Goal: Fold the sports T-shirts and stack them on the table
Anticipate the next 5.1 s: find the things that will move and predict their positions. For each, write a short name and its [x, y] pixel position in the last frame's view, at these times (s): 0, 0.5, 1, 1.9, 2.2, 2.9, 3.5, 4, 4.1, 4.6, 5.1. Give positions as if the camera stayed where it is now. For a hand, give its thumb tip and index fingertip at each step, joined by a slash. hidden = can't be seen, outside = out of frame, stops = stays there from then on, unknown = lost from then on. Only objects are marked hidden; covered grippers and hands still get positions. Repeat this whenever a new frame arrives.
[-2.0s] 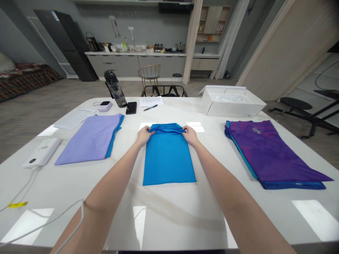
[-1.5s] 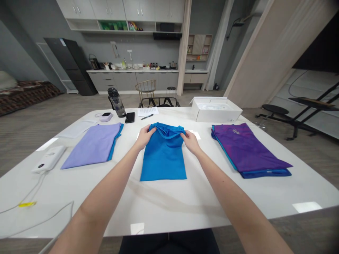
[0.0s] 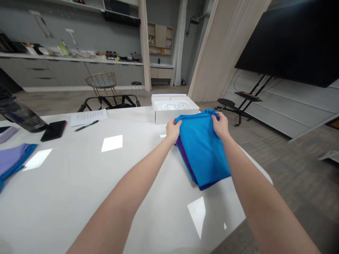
lavender printed sports T-shirt: [11, 159] [11, 159] [11, 159] outside outside outside [76, 189] [78, 210] [82, 208] [89, 211] [69, 208]
left hand: [181, 123]/[178, 120] [166, 140]/[168, 137] [73, 163]/[78, 159] outside outside [47, 161]/[48, 165] [90, 170]/[89, 164] [119, 151]/[117, 143] [123, 148]/[122, 141] [129, 143]/[131, 141] [52, 157]/[47, 149]
right hand: [211, 118]/[212, 115] [179, 134]/[177, 134] [93, 160]/[93, 161] [71, 182]/[83, 182] [109, 170]/[120, 171] [108, 168]/[117, 169] [112, 175]/[117, 168] [95, 240]/[106, 229] [89, 250]/[103, 238] [110, 194]/[119, 197] [105, 192]/[114, 194]

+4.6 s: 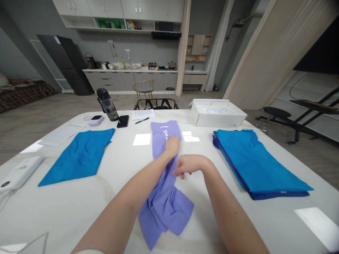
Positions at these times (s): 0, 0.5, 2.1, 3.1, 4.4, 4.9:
lavender printed sports T-shirt: [166, 180] [155, 173] [153, 159] [158, 158] [163, 151] [164, 148]
left hand: [178, 139]/[178, 138] [129, 139]/[126, 132] unknown
right hand: [175, 174]/[179, 179] [167, 172]/[172, 176] [181, 144]/[181, 146] [205, 137]/[206, 134] [176, 128]/[181, 126] [173, 128]/[177, 124]

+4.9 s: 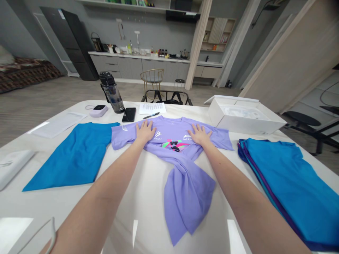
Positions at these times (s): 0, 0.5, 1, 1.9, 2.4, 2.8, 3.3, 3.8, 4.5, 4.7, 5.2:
lavender printed sports T-shirt: [179, 156] [176, 155] [176, 152] [173, 156] [167, 160] [167, 160] [173, 176] [174, 174] [175, 179] stops
left hand: [157, 128]/[153, 122] [172, 143]/[170, 136] [172, 144]/[170, 138] [179, 225]/[195, 209] outside outside/[123, 249] outside outside/[151, 224] [152, 221]/[149, 193] [159, 203]/[155, 179] [159, 169]/[155, 154]
right hand: [189, 130]/[193, 125] [179, 144]/[180, 137] [181, 171]/[180, 162] [199, 233]/[193, 220] outside/[180, 226] [191, 242]/[189, 234] outside outside/[235, 232] [225, 218]/[229, 198] [207, 205]/[208, 184] [201, 172]/[205, 159]

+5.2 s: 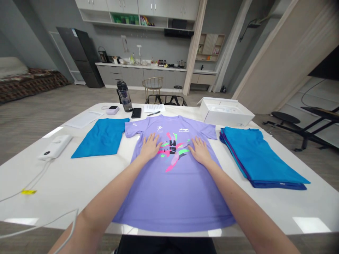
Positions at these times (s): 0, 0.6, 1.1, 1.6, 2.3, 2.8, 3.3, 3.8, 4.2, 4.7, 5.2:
lavender printed sports T-shirt: [173, 162] [173, 162] [173, 162] [173, 162] [173, 162] [173, 159] [173, 157] [173, 157] [175, 151] [173, 159] [171, 156]
left hand: [161, 143]/[158, 136] [161, 131]/[157, 126] [154, 123]/[150, 120] [164, 120]/[161, 118] [173, 123]/[170, 120] [173, 124]/[170, 120] [184, 116]/[185, 115] [186, 117]/[187, 118] [184, 110]/[183, 110] [175, 128]/[171, 126] [170, 115]/[169, 114]
right hand: [190, 146]/[194, 140] [183, 134]/[184, 130] [187, 125]/[191, 123] [177, 121]/[180, 119] unknown

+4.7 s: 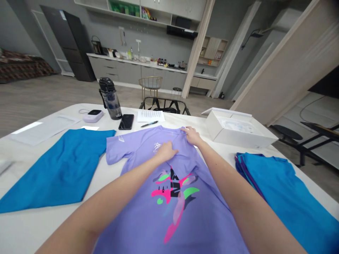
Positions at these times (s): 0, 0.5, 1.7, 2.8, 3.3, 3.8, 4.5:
lavender printed sports T-shirt: [172, 192] [170, 190] [172, 200] [164, 208] [160, 219] [154, 221] [152, 210]
left hand: [178, 151]/[172, 146] [172, 132]/[170, 130] [173, 153]/[174, 145] [201, 199]/[206, 193] [192, 213]/[199, 208] outside outside
right hand: [188, 134]/[182, 130] [190, 126]/[188, 126] [190, 179]/[191, 167] outside outside outside outside

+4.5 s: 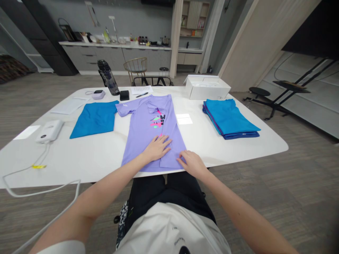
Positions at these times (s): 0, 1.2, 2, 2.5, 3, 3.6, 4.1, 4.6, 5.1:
lavender printed sports T-shirt: [152, 132] [156, 131] [156, 130] [156, 131] [155, 129] [157, 127] [158, 130] [159, 127] [162, 127]
left hand: [170, 148]/[172, 140] [156, 101]/[156, 99] [146, 92]/[145, 94] [128, 103]/[127, 101] [120, 102]/[120, 105] [159, 88]/[160, 92] [151, 99]/[152, 98] [147, 90]/[148, 91] [155, 97]/[157, 95]
right hand: [178, 158]/[180, 158] [171, 104]/[170, 104] [166, 95]/[166, 95] [163, 95]/[163, 95] [143, 97]/[143, 97] [160, 91]/[160, 92] [163, 103]/[165, 103] [166, 96]/[166, 97] [164, 99]/[163, 97]

